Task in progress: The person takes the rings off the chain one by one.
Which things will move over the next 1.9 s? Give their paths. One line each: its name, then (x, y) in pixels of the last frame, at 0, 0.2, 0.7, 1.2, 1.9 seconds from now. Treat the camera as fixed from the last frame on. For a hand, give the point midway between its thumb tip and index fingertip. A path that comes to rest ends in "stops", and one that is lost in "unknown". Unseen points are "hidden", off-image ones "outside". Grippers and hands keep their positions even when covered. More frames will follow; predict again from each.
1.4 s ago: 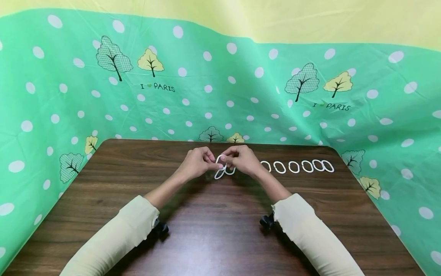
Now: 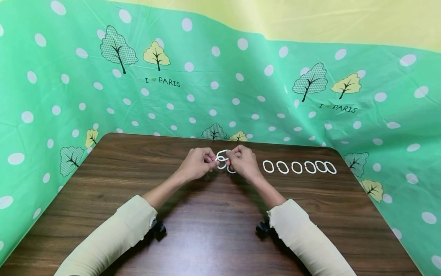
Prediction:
white plastic chain ring: (221, 163) (220, 163) (218, 162) (207, 165) (204, 165)
white plastic chain ring: (224, 155) (224, 155) (229, 149) (223, 161) (217, 167)
left hand: (224, 164) (224, 164) (221, 163) (213, 161) (211, 161)
right hand: (235, 154) (235, 153) (240, 147) (231, 158) (224, 163)

